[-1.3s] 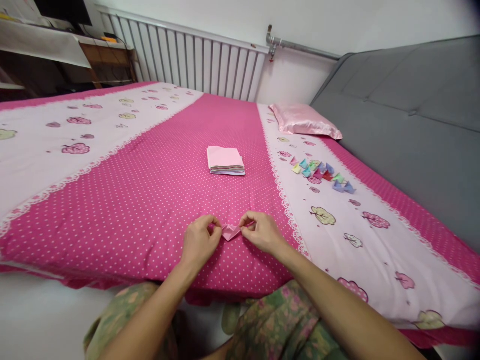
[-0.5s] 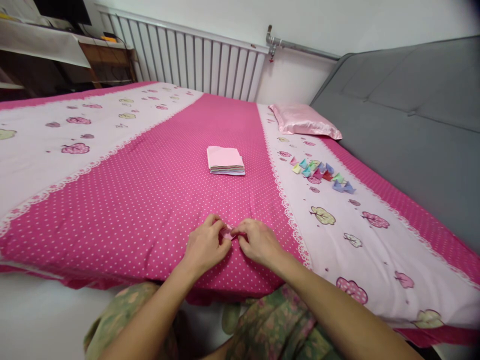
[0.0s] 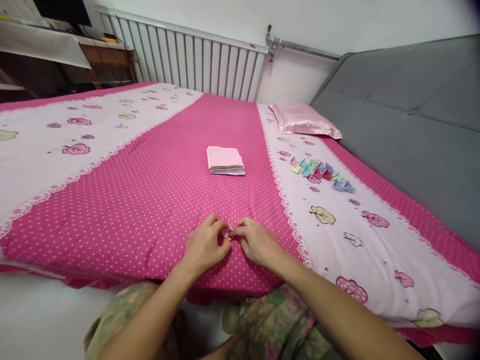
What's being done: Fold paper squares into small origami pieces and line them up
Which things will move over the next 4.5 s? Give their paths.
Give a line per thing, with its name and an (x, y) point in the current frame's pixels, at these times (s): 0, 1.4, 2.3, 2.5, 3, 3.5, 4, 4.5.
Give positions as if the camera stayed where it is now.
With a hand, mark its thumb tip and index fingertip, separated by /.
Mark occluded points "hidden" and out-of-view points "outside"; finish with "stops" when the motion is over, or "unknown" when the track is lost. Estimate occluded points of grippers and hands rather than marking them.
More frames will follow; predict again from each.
small pink origami piece: (227, 235) (231, 235) (230, 235) (231, 232) (227, 220) stops
left hand: (226, 237)/(229, 231) (225, 230)/(227, 232) (229, 238)/(233, 237) (228, 237)/(232, 237) (227, 226)/(224, 212) (226, 223)/(229, 212) stops
right hand: (241, 236)/(229, 236) (236, 229)/(233, 230) (232, 230)/(230, 229) (233, 232)/(231, 231) (232, 224)/(231, 224) (233, 227)/(227, 221) (233, 226)/(231, 227) (229, 227)/(231, 225)

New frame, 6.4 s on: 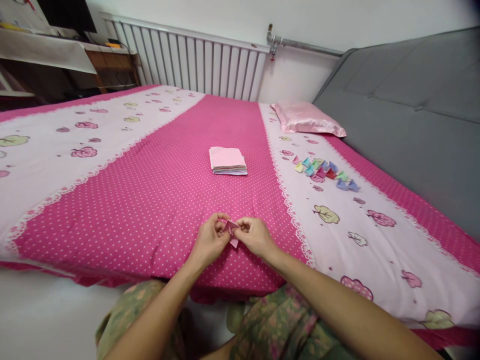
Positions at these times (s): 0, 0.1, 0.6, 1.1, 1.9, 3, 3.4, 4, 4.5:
small pink origami piece: (233, 232) (233, 230) (234, 225) (232, 225) (228, 219) (328, 178) (328, 178) (324, 172) (322, 181)
left hand: (231, 231)/(230, 220) (233, 230)/(230, 220) (229, 222)/(231, 217) (224, 226)/(228, 216) (204, 208)/(202, 200) unknown
right hand: (233, 229)/(233, 233) (233, 228)/(232, 229) (241, 218)/(233, 218) (240, 216)/(235, 215) (228, 222)/(227, 221) (333, 180)/(330, 180) (333, 180)/(329, 178) (321, 174)/(322, 168) (249, 170)/(249, 161)

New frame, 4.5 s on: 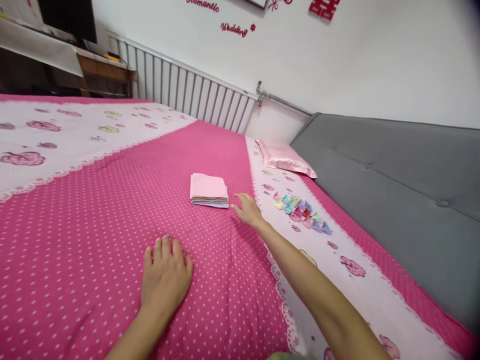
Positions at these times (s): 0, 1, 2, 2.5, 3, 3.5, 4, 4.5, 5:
pink paper square: (209, 187) (206, 187) (207, 189) (207, 189) (208, 190) (208, 190) (209, 190) (218, 179) (198, 273)
right hand: (234, 205)/(235, 195) (218, 199)/(219, 192) (218, 206)/(221, 203) (218, 207)/(217, 199) (221, 208)/(221, 203) (221, 206)/(221, 203) (222, 204)/(221, 203) (236, 190)/(234, 190) (213, 298)/(210, 301)

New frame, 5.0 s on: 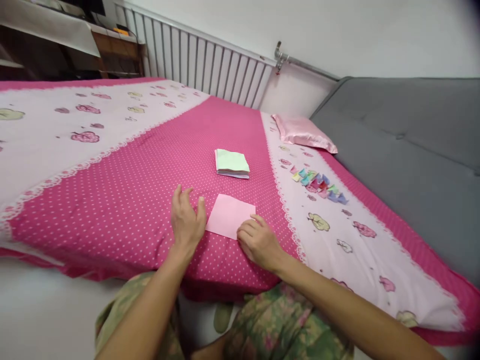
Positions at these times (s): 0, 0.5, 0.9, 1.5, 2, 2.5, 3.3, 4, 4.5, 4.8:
pink paper square: (230, 217) (238, 224) (233, 218) (232, 223) stops
left hand: (202, 199)/(194, 188) (233, 218)/(235, 200) (234, 231)/(236, 211) (235, 226)/(230, 207) (218, 217)/(209, 201) (207, 204)/(199, 192) (213, 193)/(202, 179) (211, 193)/(200, 180) (202, 222)/(210, 213) (208, 226)/(213, 210)
right hand: (242, 236)/(239, 239) (249, 220)/(245, 215) (220, 223)/(221, 205) (233, 220)/(236, 206) (240, 220)/(249, 205) (234, 224)/(232, 211) (204, 267)/(195, 263) (204, 269)/(193, 268) (262, 230)/(250, 219) (259, 232)/(246, 218)

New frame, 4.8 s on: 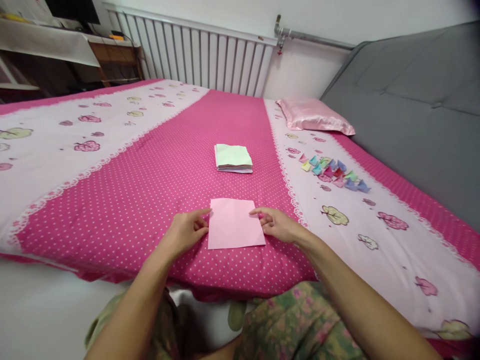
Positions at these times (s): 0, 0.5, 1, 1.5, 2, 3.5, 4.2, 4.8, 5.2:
pink paper square: (235, 223) (236, 217) (237, 210) (238, 210) (239, 213) (236, 202) (231, 207) (220, 212) (221, 209)
left hand: (208, 228)/(213, 210) (215, 222)/(221, 211) (226, 223)/(223, 209) (222, 223)/(221, 208) (227, 230)/(229, 215) (222, 212)/(219, 200) (217, 212)/(218, 212) (233, 218)/(240, 221) (207, 204)/(212, 196)
right hand: (264, 231)/(249, 216) (254, 224)/(249, 216) (253, 217)/(252, 208) (252, 214)/(248, 206) (251, 222)/(248, 216) (253, 207)/(261, 208) (253, 208)/(256, 206) (242, 213)/(241, 213) (240, 214)/(241, 214)

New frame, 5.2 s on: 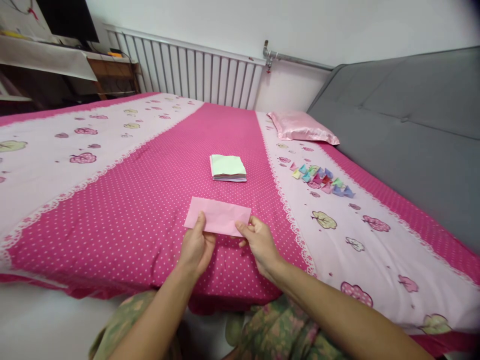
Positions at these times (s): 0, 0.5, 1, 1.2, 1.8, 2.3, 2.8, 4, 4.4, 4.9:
left hand: (205, 213)/(210, 204) (208, 214)/(212, 205) (206, 215)/(211, 204) (203, 213)/(209, 204) (207, 213)/(211, 206) (218, 218)/(220, 213) (210, 215)/(214, 209) (233, 225)/(235, 225) (229, 222)/(231, 228) (213, 214)/(217, 220)
right hand: (237, 221)/(237, 221) (239, 220)/(242, 215) (244, 215)/(240, 219) (245, 214)/(239, 221) (245, 213)/(239, 221) (235, 224)/(233, 223) (235, 230)/(237, 223) (241, 223)/(241, 216) stops

